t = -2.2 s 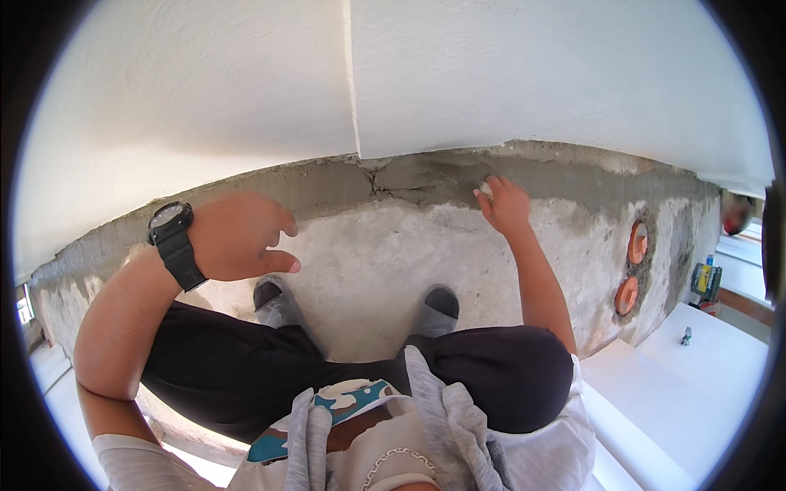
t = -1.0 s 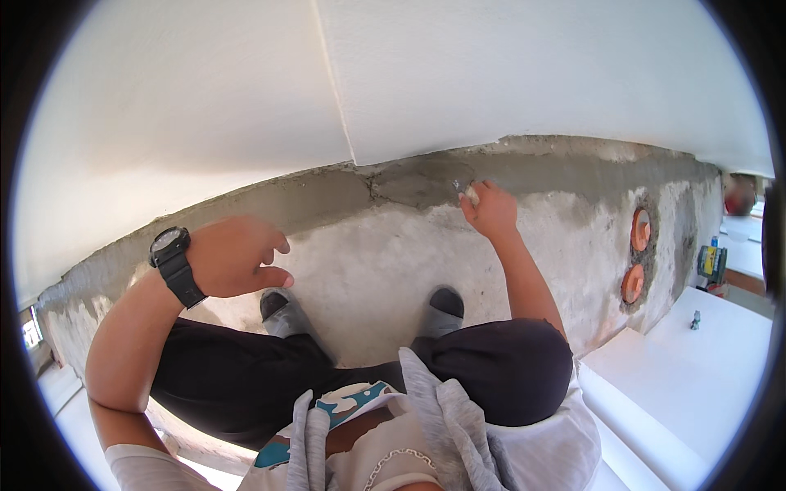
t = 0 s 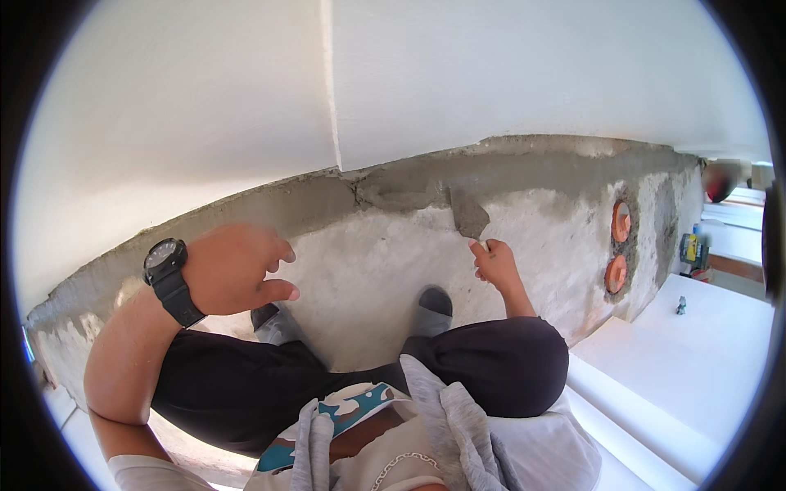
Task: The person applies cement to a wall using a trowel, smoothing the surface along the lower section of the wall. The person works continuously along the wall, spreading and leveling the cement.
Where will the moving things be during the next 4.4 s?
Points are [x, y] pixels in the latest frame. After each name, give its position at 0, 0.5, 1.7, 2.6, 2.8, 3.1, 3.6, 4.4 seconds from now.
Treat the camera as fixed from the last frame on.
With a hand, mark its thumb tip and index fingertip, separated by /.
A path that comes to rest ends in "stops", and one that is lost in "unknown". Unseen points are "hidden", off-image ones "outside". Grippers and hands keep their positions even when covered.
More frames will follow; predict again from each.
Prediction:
pointed trowel with pale handle: [472, 226] [438, 215] [455, 223] [616, 269] [613, 274] [597, 232] [410, 215] [381, 219]
left hand: [292, 294]/[283, 259] [260, 299]/[254, 269] [293, 288]/[277, 263] [244, 259]/[229, 254] [256, 264]/[236, 257] [266, 253]/[248, 244] [283, 259]/[263, 256] [358, 336]/[334, 348]
right hand: [471, 240]/[480, 257] [444, 227]/[454, 246] [473, 230]/[460, 248] [603, 266]/[604, 275] [598, 275]/[596, 285] [594, 250]/[591, 260] [424, 231]/[443, 229] [392, 239]/[409, 236]

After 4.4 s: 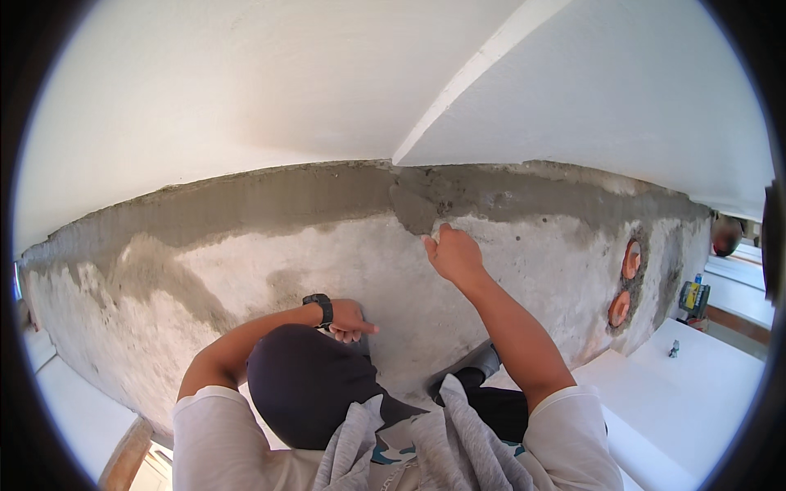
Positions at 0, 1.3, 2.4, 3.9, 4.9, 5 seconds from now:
pointed trowel with pale handle: [421, 218] [464, 228] [481, 241] [444, 224] [420, 217] [432, 219]
left hand: [377, 331]/[350, 340] [377, 315]/[351, 331] [373, 309]/[350, 331] stops
right hand: [430, 240]/[445, 240] [471, 229]/[489, 238] [490, 257]/[504, 261] [452, 238]/[470, 237] [440, 214]/[434, 231] [448, 218]/[440, 234]

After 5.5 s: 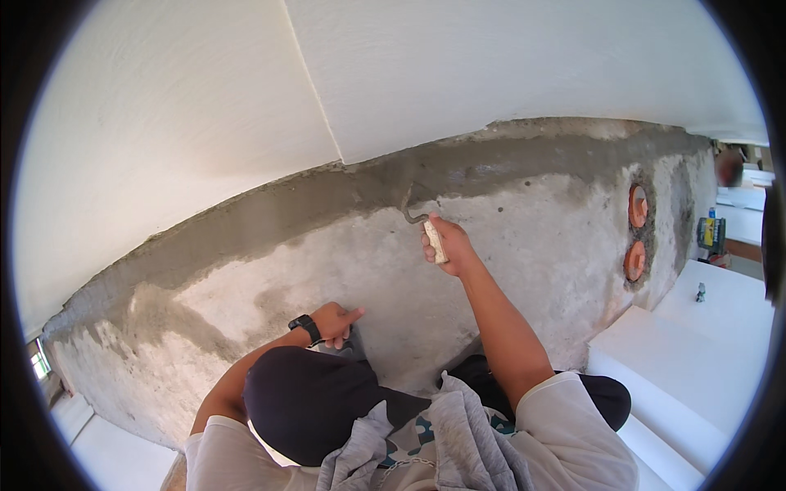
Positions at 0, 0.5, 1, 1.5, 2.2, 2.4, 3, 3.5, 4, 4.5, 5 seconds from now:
pointed trowel with pale handle: [415, 211] [424, 195] [444, 193] [476, 191] [476, 195] [504, 192] [453, 224] [410, 235] [414, 209] [433, 207] [420, 205]
right hand: [426, 214]/[421, 231] [432, 210]/[448, 211] [452, 208]/[466, 211] [485, 207]/[495, 218] [475, 218]/[492, 212] [497, 228]/[512, 223] [431, 259]/[447, 259] [391, 260]/[403, 277] [410, 243]/[416, 246] [437, 237]/[453, 236] [427, 222]/[444, 213]

